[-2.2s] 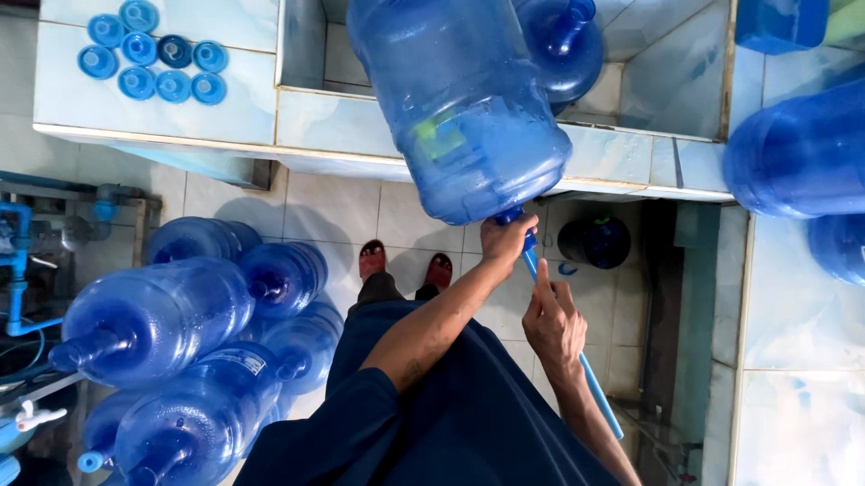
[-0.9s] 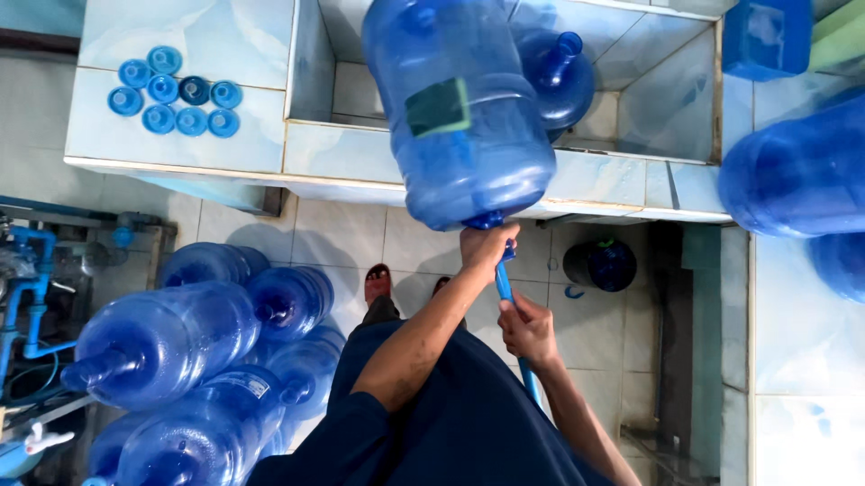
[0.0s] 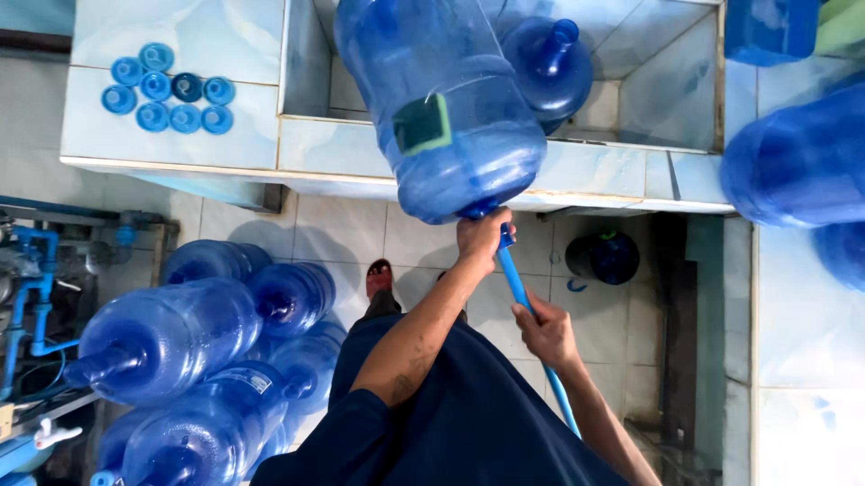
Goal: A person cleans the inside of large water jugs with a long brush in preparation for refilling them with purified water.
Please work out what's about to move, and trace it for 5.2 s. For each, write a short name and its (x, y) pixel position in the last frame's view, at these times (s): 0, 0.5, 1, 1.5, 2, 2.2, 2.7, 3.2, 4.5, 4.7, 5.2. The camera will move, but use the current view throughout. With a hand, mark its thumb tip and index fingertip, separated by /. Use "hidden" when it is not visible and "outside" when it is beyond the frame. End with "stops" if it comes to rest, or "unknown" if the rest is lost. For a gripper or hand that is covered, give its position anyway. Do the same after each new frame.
large blue water jug: (439, 101) (449, 98) (437, 96) (431, 97) (432, 98) (434, 97) (431, 97) (435, 98) (439, 114) (453, 116) (453, 112)
long blue hooked brush handle: (514, 277) (523, 273) (519, 278) (505, 273) (496, 271) (493, 270) (484, 272) (490, 270) (496, 265) (498, 263) (507, 261)
yellow and green sponge: (422, 124) (428, 130) (447, 124) (450, 92) (459, 98) (464, 97) (432, 107) (472, 93) (468, 105) (482, 115) (450, 132)
left hand: (514, 216)/(510, 221) (516, 210)/(512, 213) (513, 201)/(507, 205) (509, 207)/(503, 207) (509, 206)/(498, 210) (500, 211)/(489, 211) (486, 210)/(479, 204) (492, 208)/(496, 207) (499, 216)/(502, 215) (511, 202)/(501, 205) (516, 194)/(509, 202)
right hand: (518, 306)/(518, 308) (527, 307)/(528, 305) (525, 318)/(521, 309) (506, 298)/(498, 298) (502, 305)/(491, 300) (501, 303)/(490, 299) (489, 308)/(482, 299) (494, 305)/(481, 298) (502, 259)/(489, 286) (505, 267)/(492, 300) (508, 276)/(506, 306)

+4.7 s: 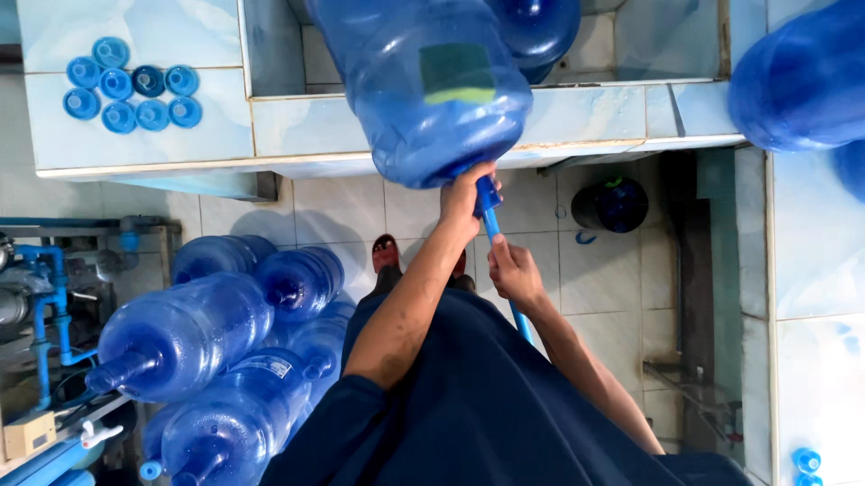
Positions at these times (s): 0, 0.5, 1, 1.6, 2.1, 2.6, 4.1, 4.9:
large blue water jug: (426, 78) (426, 74) (421, 60) (441, 47) (445, 38) (422, 47) (413, 39) (376, 47)
long blue hooked brush handle: (492, 229) (501, 227) (491, 229) (501, 225) (495, 223) (511, 224) (520, 256) (498, 258)
yellow and green sponge: (457, 73) (426, 97) (457, 75) (453, 76) (468, 65) (420, 104) (446, 87) (409, 89)
left hand: (499, 164)/(489, 169) (503, 155)/(497, 165) (500, 151)/(490, 152) (510, 153)/(499, 155) (509, 144)/(496, 145) (506, 151)/(495, 152) (488, 140)/(481, 140) (464, 127)/(456, 131)
right hand: (499, 233)/(490, 269) (503, 243)/(505, 273) (501, 239)/(497, 275) (505, 240)/(501, 272) (504, 235)/(501, 272) (519, 248)/(520, 227) (510, 218)/(494, 234) (485, 221)/(476, 244)

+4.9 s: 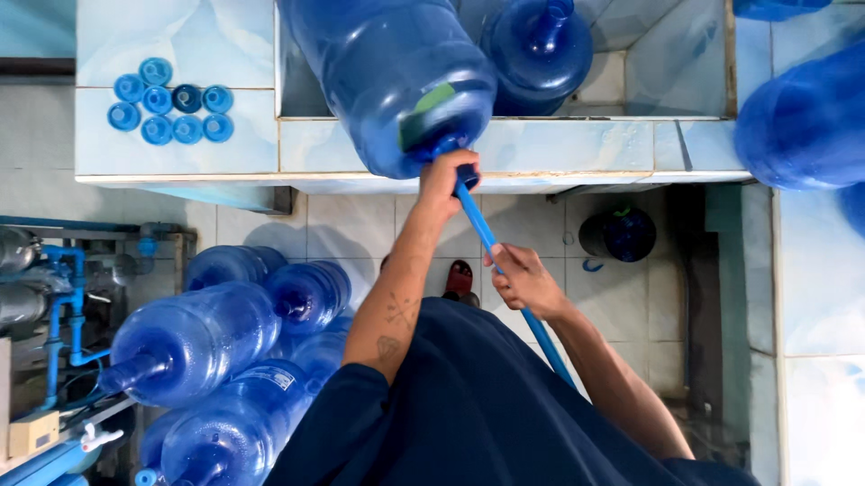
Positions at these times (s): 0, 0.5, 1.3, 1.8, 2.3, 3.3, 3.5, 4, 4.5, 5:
large blue water jug: (399, 74) (406, 65) (381, 75) (455, 39) (433, 33) (410, 53) stops
long blue hooked brush handle: (507, 277) (517, 283) (562, 263) (570, 237) (533, 167) (540, 62) (582, 3) outside outside outside
yellow and green sponge: (428, 115) (436, 108) (457, 78) (471, 58) (440, 52) (408, 75) (412, 111) (440, 161) (471, 34) (465, 8)
left hand: (478, 151)/(470, 155) (481, 150)/(476, 148) (495, 82)/(490, 85) (473, 21)/(491, 30) (439, 7)/(452, 23) (408, 20)/(411, 28) (428, 46)/(400, 63) (446, 94)/(443, 94) outside outside
right hand: (495, 241)/(485, 263) (503, 244)/(495, 266) (541, 246)/(547, 240) (563, 234)/(564, 217) (515, 153)/(522, 143) (532, 46)/(533, 46) outside outside outside (621, 76)/(619, 71)

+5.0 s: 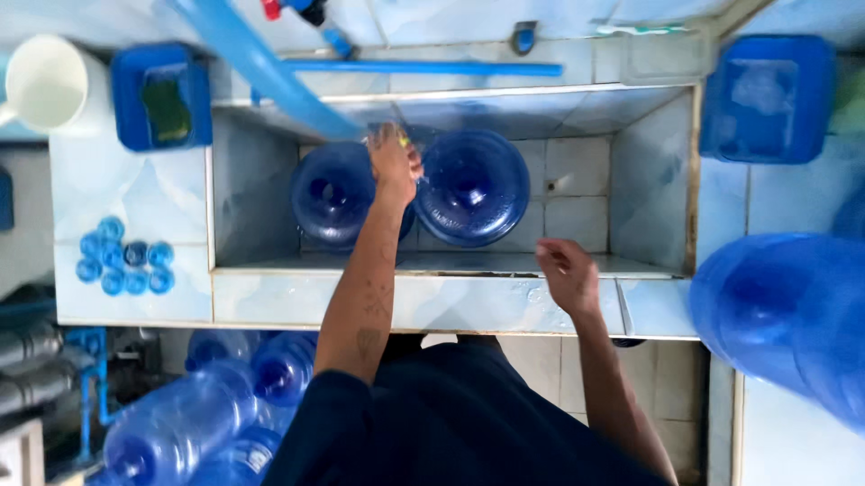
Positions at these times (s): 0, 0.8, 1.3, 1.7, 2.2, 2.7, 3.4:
large blue water jug: (341, 194) (341, 194) (348, 203) (295, 204) (269, 197) stops
large blue water jug: (470, 188) (470, 188) (467, 192) (423, 180) (414, 170) (414, 170) (409, 177)
yellow and green sponge: (403, 139) (753, 107) stops
light blue hose: (257, 65) (285, 91) stops
left hand: (389, 120)/(403, 139) (427, 225)/(420, 212) (343, 200)/(320, 178) (298, 200)/(274, 182) (285, 97)/(253, 66) (287, 14)/(281, 19) (429, 153)/(406, 139)
right hand: (538, 250)/(539, 241) (778, 124)/(814, 128) (445, 208)/(462, 163) (400, 185)/(416, 155) (456, 243)/(473, 222) (482, 269)/(483, 272) (487, 265)/(489, 270)

